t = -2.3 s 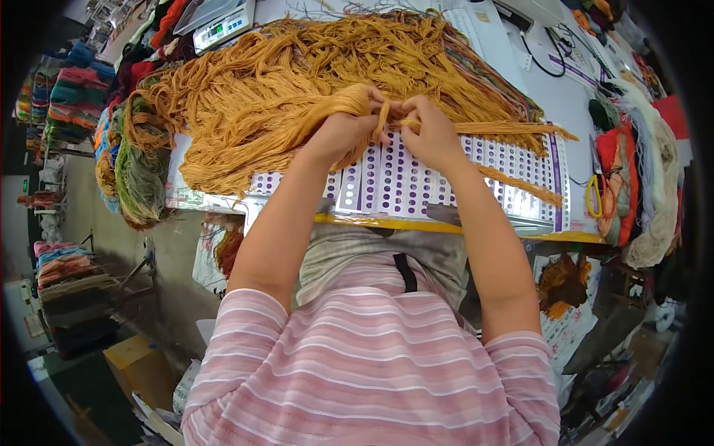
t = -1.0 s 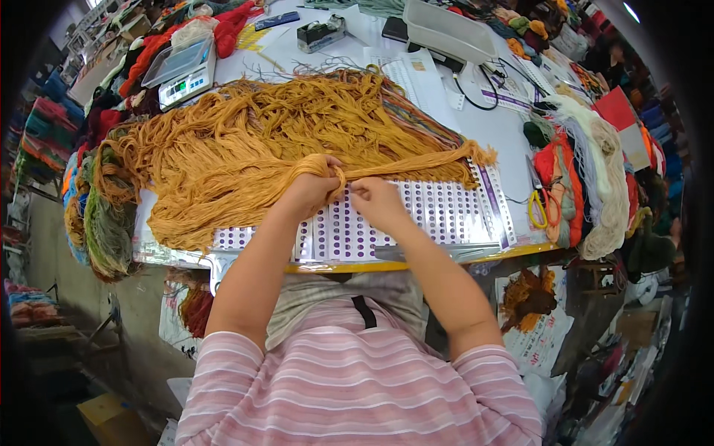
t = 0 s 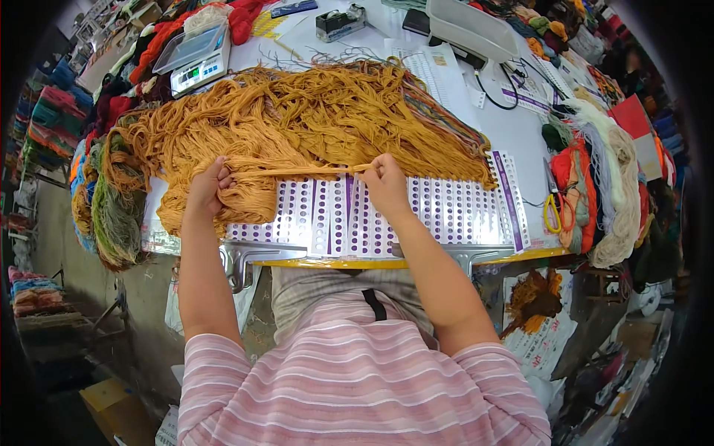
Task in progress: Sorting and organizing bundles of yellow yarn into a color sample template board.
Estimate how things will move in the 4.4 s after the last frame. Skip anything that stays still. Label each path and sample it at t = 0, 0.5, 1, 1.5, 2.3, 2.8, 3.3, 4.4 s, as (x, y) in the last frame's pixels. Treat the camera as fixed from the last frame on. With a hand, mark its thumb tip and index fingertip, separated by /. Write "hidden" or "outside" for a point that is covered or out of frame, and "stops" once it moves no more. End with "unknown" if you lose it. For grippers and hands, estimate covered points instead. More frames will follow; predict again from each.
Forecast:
thick golden-yellow yarn bundle: (223, 192) (210, 187) (195, 161) (229, 203) (166, 188) (175, 186) (237, 162) (258, 171)
thin golden-yellow yarn strand bunch: (290, 171) (274, 164) (286, 156) hidden hidden hidden hidden hidden
thin golden-yellow yarn strand bunch: hidden hidden hidden hidden (515, 189) (566, 184) (523, 181) (450, 186)
left hand: (221, 157)/(228, 159) (192, 139)/(199, 142) (203, 100)/(208, 87) (204, 170)/(271, 120) (94, 167)/(98, 172) (66, 159)/(64, 163) (296, 138)/(304, 141) (331, 153)/(332, 157)
right hand: (367, 170)/(371, 171) (359, 179)/(364, 175) (365, 179)/(366, 170) (304, 199)/(315, 189) (642, 190)/(637, 175) (660, 213)/(659, 205) (486, 142)/(473, 139) (372, 189)/(374, 179)

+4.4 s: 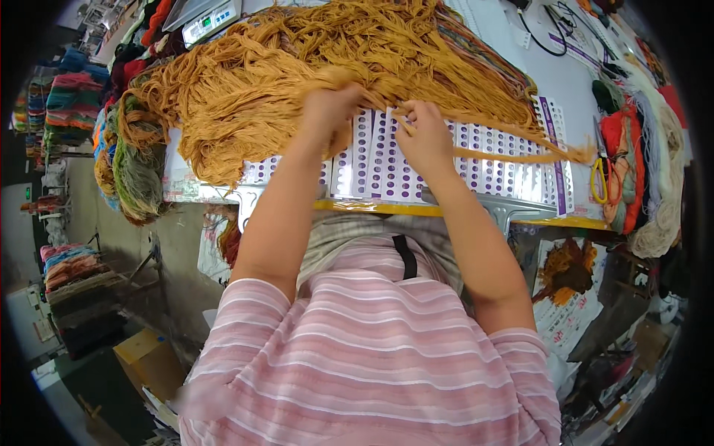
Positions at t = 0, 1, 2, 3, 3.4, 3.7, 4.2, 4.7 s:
thick golden-yellow yarn bundle: (273, 109) (283, 110) (259, 87) (246, 117) (250, 114) (247, 113) (247, 107) (238, 114)
thin golden-yellow yarn strand bunch: (491, 128) (475, 135) (353, 108) (334, 100) (326, 90) (321, 104) (314, 88) (302, 87)
left hand: (355, 86)/(355, 91) (399, 111)/(391, 101) (297, 103)/(297, 93) (272, 80)/(273, 88) (229, 65)/(238, 75) (249, 75)/(250, 77) (224, 56)/(229, 63) (199, 58)/(206, 62)

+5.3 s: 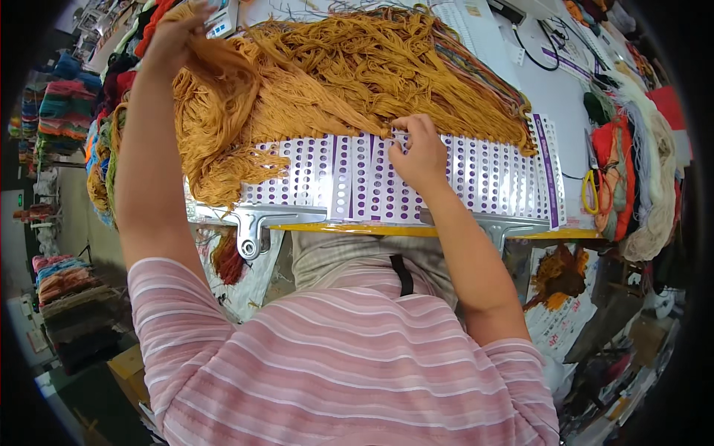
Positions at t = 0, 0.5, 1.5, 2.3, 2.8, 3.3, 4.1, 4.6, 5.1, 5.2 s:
thick golden-yellow yarn bundle: (223, 95) (278, 111) (276, 104) (265, 115) (285, 133) (256, 135) (240, 139) (258, 134) (262, 137) (257, 142)
left hand: (199, 17)/(207, 5) (376, 134)/(377, 125) (370, 126)/(370, 109) (353, 122)/(345, 127) (379, 146)/(370, 141) (308, 114)/(330, 110) (250, 123)/(325, 99) (284, 134)/(329, 112) (294, 139)/(326, 135) (298, 140)/(329, 141)
right hand: (397, 143)/(399, 127) (397, 139)/(401, 135) (404, 139)/(403, 126) (383, 142)/(394, 129) (384, 136)/(392, 129) (391, 129)/(397, 124) (323, 159)/(314, 146) (327, 123)/(333, 114) stops

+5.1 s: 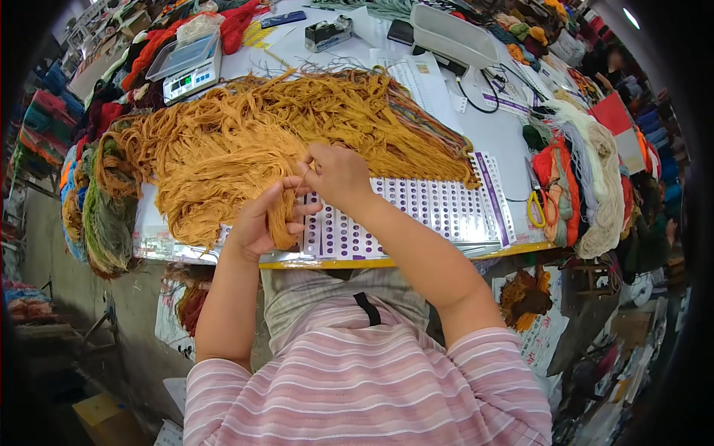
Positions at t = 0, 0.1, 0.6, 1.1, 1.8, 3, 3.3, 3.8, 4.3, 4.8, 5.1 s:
thick golden-yellow yarn bundle: (245, 178) (240, 183) (225, 188) (212, 197) (231, 190) (229, 182) (232, 182) (226, 183) (167, 190) (243, 182) (263, 177)
thin golden-yellow yarn strand bunch: hidden hidden hidden hidden hidden hidden hidden (296, 169) (436, 142) (503, 194) (467, 199)
left hand: (273, 181)/(300, 179) (276, 183)/(301, 184) (271, 184)/(297, 190) (210, 193)/(270, 157) (231, 190)/(305, 176) (225, 177)/(278, 137) (235, 165)/(294, 130) (250, 159)/(293, 138) (77, 176)/(76, 170) (324, 160)/(330, 158) (365, 181)/(366, 182)
right hand: (303, 165)/(313, 166) (299, 167)/(309, 165) (296, 154)/(304, 147) (317, 164)/(319, 150) (302, 202)/(293, 188) (306, 182)/(313, 168) (310, 182)/(315, 174) (316, 159)/(312, 163) (592, 109)/(593, 106) (447, 141)/(436, 148) (375, 177)/(375, 182)

